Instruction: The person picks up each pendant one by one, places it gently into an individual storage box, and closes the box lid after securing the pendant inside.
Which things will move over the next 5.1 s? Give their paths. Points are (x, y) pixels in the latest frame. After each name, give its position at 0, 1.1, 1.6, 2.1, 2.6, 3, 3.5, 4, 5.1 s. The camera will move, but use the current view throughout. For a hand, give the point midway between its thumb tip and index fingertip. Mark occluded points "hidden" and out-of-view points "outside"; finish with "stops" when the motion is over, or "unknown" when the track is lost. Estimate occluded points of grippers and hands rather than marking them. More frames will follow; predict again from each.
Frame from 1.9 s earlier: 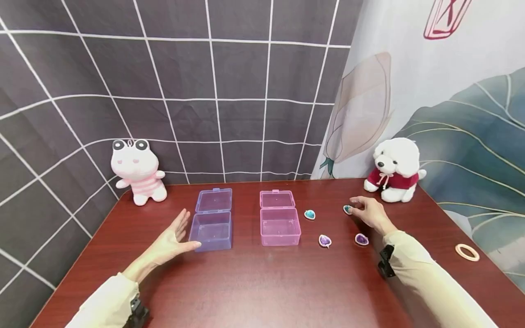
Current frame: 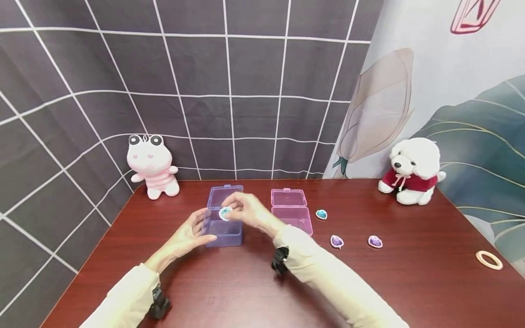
teal heart pendant: (226, 213) (212, 242) stops
teal heart pendant: (322, 214) (322, 214) (322, 214) (321, 215) (321, 213) (320, 193) (225, 208) (213, 222) (214, 225)
right hand: (228, 213) (214, 237) (240, 200) (326, 210) (328, 215) (324, 193) (230, 206) (217, 223) (218, 225)

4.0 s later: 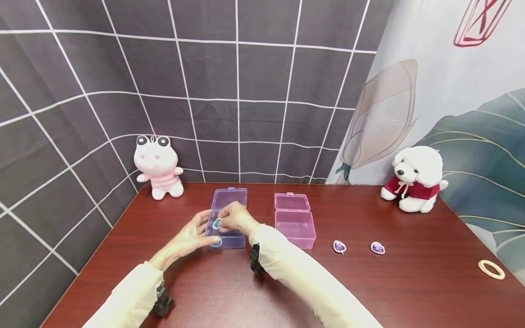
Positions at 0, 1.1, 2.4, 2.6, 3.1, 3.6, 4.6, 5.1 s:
purple heart pendant: (377, 248) (377, 248) (377, 248) (379, 247) (379, 246) (354, 224) (308, 236) (285, 242)
left hand: (217, 226) (218, 226) (286, 223) stops
right hand: (221, 225) (223, 227) (382, 238) (384, 243) (383, 247) (356, 224) (287, 237) (287, 237)

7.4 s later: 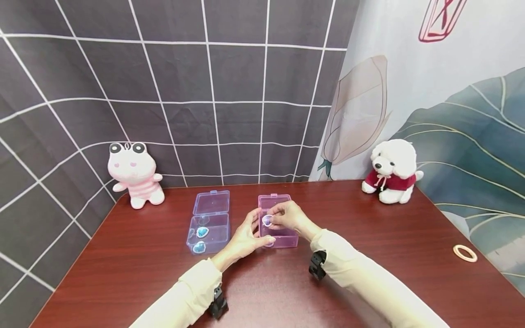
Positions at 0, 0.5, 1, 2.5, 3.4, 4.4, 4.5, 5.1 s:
right hand: (272, 220) (269, 226) (273, 225) (299, 198) (297, 224) (303, 198) (292, 191) (233, 195)

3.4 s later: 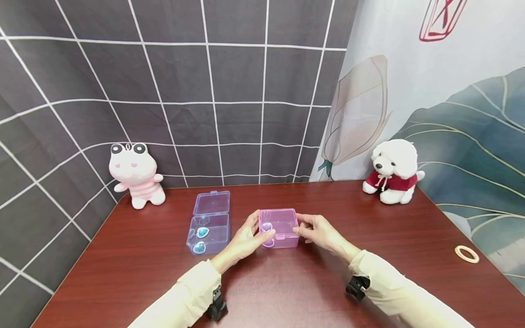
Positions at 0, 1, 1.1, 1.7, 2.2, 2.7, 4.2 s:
left hand: (270, 222) (258, 212) (243, 208) (198, 230) stops
right hand: (297, 224) (303, 198) (292, 192) (233, 195) (231, 200) (227, 200) (228, 227)

